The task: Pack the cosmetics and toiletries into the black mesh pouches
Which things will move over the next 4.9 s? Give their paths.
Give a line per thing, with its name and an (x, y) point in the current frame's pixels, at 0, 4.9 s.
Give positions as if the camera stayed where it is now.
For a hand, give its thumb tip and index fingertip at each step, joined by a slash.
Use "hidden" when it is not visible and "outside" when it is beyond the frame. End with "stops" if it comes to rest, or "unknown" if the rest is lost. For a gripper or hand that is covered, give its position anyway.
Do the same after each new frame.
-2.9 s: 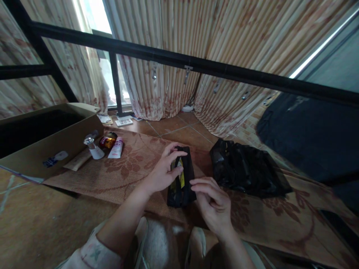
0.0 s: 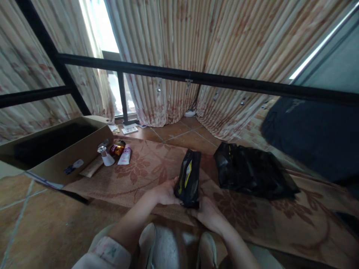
black mesh pouch: (189, 179) (199, 180)
left hand: (184, 207)/(187, 182) outside/(126, 245)
right hand: (190, 210)/(189, 193) (214, 221)/(208, 212)

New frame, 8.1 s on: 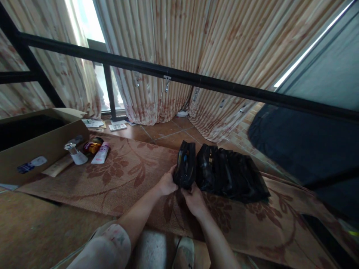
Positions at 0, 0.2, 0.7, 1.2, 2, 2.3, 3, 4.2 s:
left hand: (179, 188)/(178, 165) (178, 189)/(180, 168) (181, 183)/(174, 177) (181, 179)/(175, 179) (180, 182)/(170, 182) (181, 182)/(170, 181) (179, 181)/(172, 181) (178, 181)/(175, 183)
right hand: (183, 188)/(183, 181) (187, 188)/(188, 185) (187, 184)/(190, 184) (189, 179)/(190, 187) (186, 184)/(189, 188) (187, 184)/(189, 190) (186, 184)/(188, 188) (185, 182)/(185, 188)

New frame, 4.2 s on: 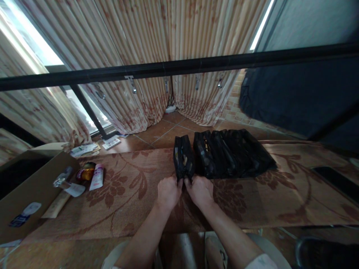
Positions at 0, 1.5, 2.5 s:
right hand: (187, 178)/(190, 183) (193, 185)/(185, 185) (189, 181)/(187, 176)

